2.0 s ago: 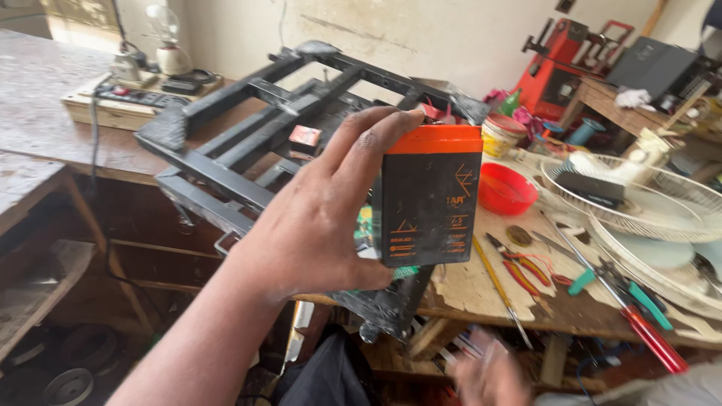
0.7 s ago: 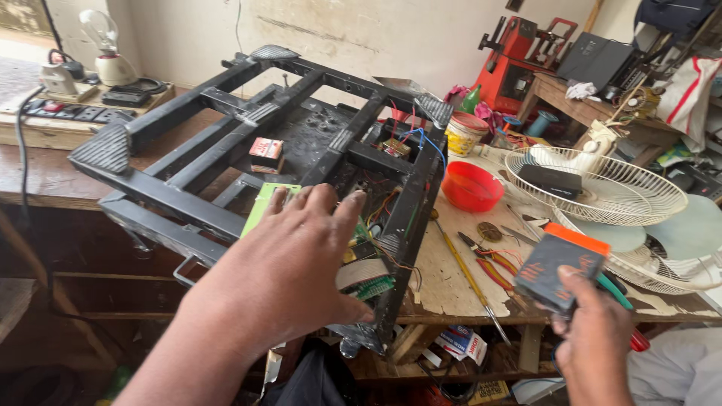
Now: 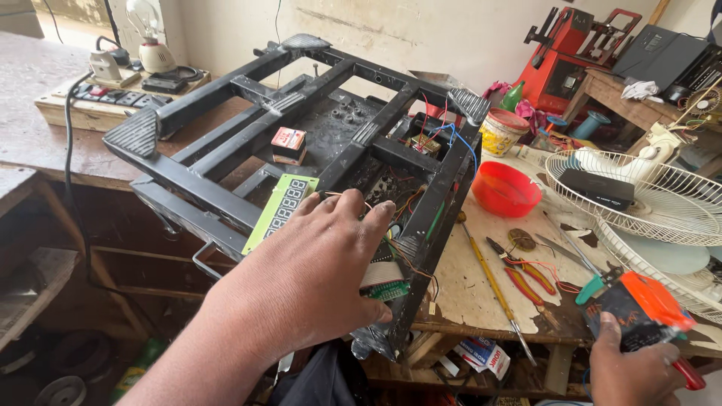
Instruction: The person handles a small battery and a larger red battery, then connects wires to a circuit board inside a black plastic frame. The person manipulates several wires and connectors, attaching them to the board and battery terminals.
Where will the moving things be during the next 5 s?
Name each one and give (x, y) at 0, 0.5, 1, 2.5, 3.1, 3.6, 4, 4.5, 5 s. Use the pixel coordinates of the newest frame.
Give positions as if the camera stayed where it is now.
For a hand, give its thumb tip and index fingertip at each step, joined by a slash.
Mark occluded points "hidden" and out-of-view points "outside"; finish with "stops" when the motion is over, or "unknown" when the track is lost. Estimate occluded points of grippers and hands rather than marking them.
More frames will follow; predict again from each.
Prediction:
green circuit board with ribbon cable: (381, 262) (356, 286) (358, 292) (309, 372) outside (304, 389) (313, 397) (342, 378) (330, 393)
lime green digital display board: (282, 210) (282, 210) (282, 210) (178, 256) (147, 274) (114, 295) (75, 332) outside outside
left hand: (382, 324)/(382, 204) (355, 355)/(356, 199) (357, 366)/(341, 176) outside/(326, 242) outside/(344, 257) outside/(327, 245) outside/(324, 247) outside/(340, 294) outside/(347, 302)
right hand: (604, 328)/(651, 360) (574, 353)/(651, 367) outside/(488, 391) (355, 202)/(365, 140) (345, 210)/(356, 176) (347, 200)/(353, 171) (349, 190)/(355, 170) (366, 177)/(362, 163) (359, 181)/(360, 163)

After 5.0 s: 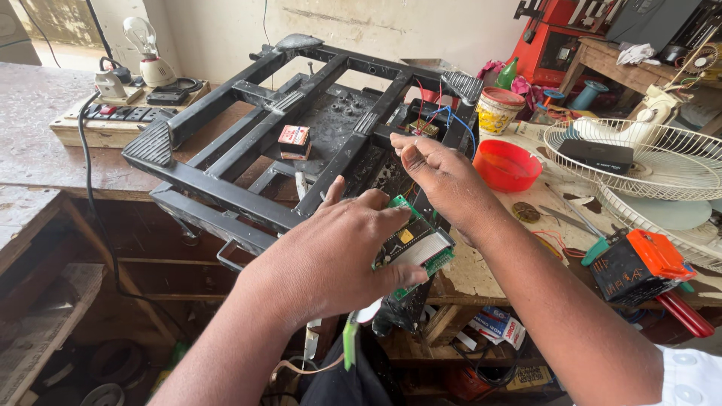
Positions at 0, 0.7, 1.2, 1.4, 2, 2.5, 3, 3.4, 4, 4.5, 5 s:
large red battery with black top: hidden (720, 388) (680, 329) (623, 307) (558, 272) (525, 271) (515, 287) (520, 267) (523, 308) (525, 286) (541, 300)
green circuit board with ribbon cable: (411, 245) (413, 245) (412, 251) (410, 248) (406, 242) (401, 248) (409, 265) (414, 269) (411, 270) (411, 280) (416, 285)
left hand: (426, 287)/(405, 216) (431, 302)/(409, 206) (425, 308)/(403, 211) (426, 303)/(407, 204) (414, 301)/(396, 203) (411, 310)/(389, 207) (407, 346)/(396, 217) (411, 342)/(401, 218) (405, 345)/(398, 222) (405, 359)/(398, 227) (411, 365)/(402, 226)
right hand: (404, 145)/(395, 139) (529, 229)/(518, 204) (574, 310)/(609, 275) (591, 319)/(643, 258) (562, 289)/(597, 252) (517, 264)/(532, 261) (493, 278)/(545, 263) (494, 253)/(536, 267) (511, 276)/(513, 283) (487, 255)/(536, 272) (590, 291)/(580, 304)

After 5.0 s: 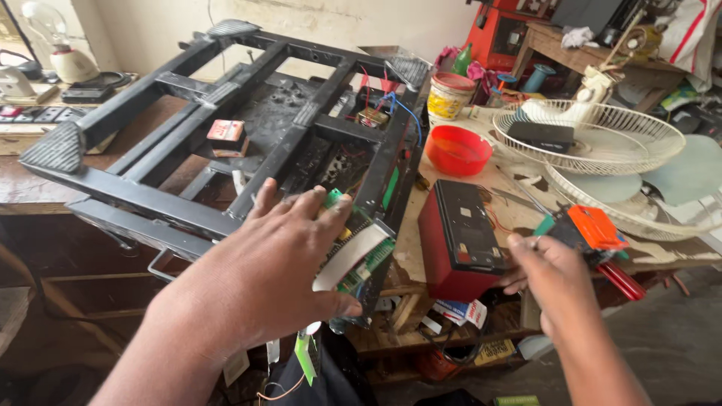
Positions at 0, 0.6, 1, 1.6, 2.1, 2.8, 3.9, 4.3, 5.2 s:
green circuit board with ribbon cable: (354, 242) (356, 246) (350, 253) (349, 259) (351, 252) (350, 255) (339, 257) (336, 256) (348, 252)
left hand: (353, 310)/(339, 193) (352, 317)/(334, 193) (340, 337)/(333, 196) (334, 327)/(332, 197) (343, 332)/(336, 197) (350, 331)/(334, 190) (354, 268)/(364, 180) (350, 262)/(350, 174) (351, 265)/(350, 172)
right hand: (514, 243)/(509, 255) (503, 295)/(500, 285) (500, 311)/(513, 292) (405, 377)/(424, 356) (402, 378)/(422, 357) (411, 376)/(424, 359) (646, 281)/(671, 264) outside outside

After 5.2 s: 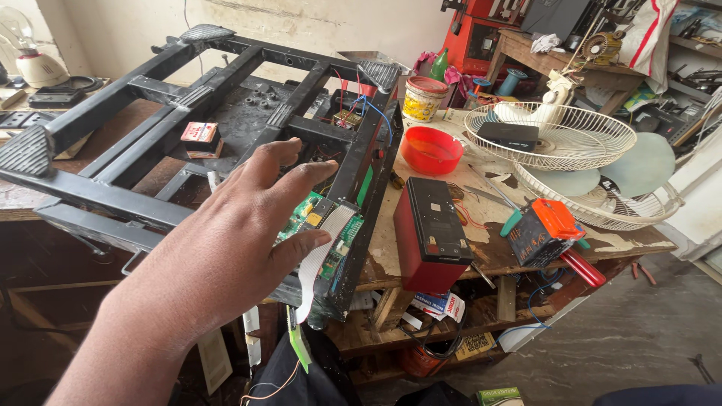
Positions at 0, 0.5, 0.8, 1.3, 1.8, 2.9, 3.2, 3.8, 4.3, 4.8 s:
green circuit board with ribbon cable: (322, 230) (326, 229) (323, 230) (308, 227) (306, 223) (293, 223) stops
yellow wire with connector: hidden (699, 206) (618, 167) (487, 86) (336, 174) (350, 162) (349, 135) (355, 267) (368, 222) (358, 186)
left hand: (325, 242)/(323, 165) (329, 243)/(327, 162) (335, 244)/(331, 157) (340, 241)/(342, 150) (334, 220)/(302, 81) (264, 157)/(251, 107) (237, 161)/(223, 81) (311, 295)/(303, 235) (282, 258)/(261, 268) (282, 181)/(274, 178)
right hand: (707, 255)/(712, 247) (717, 233)/outside (666, 215)/(696, 180) (558, 222)/(577, 190) (500, 314)/(482, 293) (440, 211)/(443, 210) (454, 215)/(461, 202) (461, 208)/(458, 197) (441, 209)/(438, 206) (436, 203)/(436, 207)

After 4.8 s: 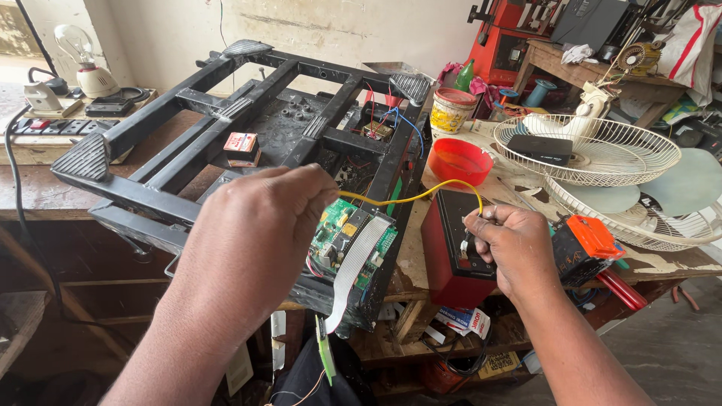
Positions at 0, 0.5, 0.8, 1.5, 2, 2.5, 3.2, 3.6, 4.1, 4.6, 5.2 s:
yellow wire with connector: (395, 202) (393, 201) (394, 200) (390, 200) (388, 202) (388, 212) (387, 201) (391, 200) (401, 190) (421, 189) (414, 204)
left hand: (332, 198)/(323, 194) (323, 186)/(318, 185) (321, 183)/(314, 186) (309, 182)/(306, 177) (313, 179)/(309, 180) (319, 184)/(316, 184) (333, 183)/(326, 182) (323, 173)/(328, 167) (348, 183)/(357, 172) (352, 191)/(345, 177) (360, 212)/(351, 198)
right hand: (468, 219)/(468, 223) (461, 220)/(460, 218) (461, 219)/(461, 216) (457, 219)/(458, 219) (458, 214)/(458, 227) (456, 219)/(459, 232) (457, 202)/(456, 228) (457, 204)/(461, 231) (438, 195)/(454, 154) (434, 190)/(432, 194) (415, 213)/(426, 209)

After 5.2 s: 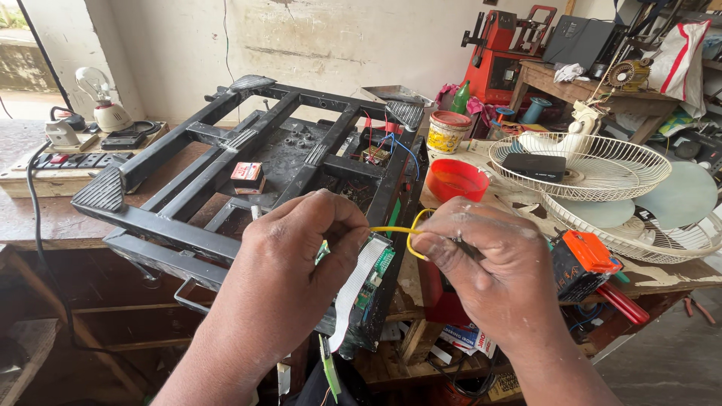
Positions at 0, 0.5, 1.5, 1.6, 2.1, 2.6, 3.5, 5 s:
yellow wire with connector: (412, 231) (414, 228) (415, 242) (414, 243) (405, 241) stops
black wire with connector: hidden hidden outside outside (630, 286) (502, 287) (510, 305) (525, 322)
left hand: (361, 241)/(352, 228) (374, 257)/(370, 244) (336, 228)/(337, 218) (339, 230)/(339, 220) stops
right hand: (414, 240)/(424, 235) (409, 251)/(413, 241) (701, 303)/(699, 326) (692, 302)/(690, 315) (664, 274)/(658, 257) (496, 256)/(489, 236) (477, 263)/(481, 250) (479, 266)/(487, 261)

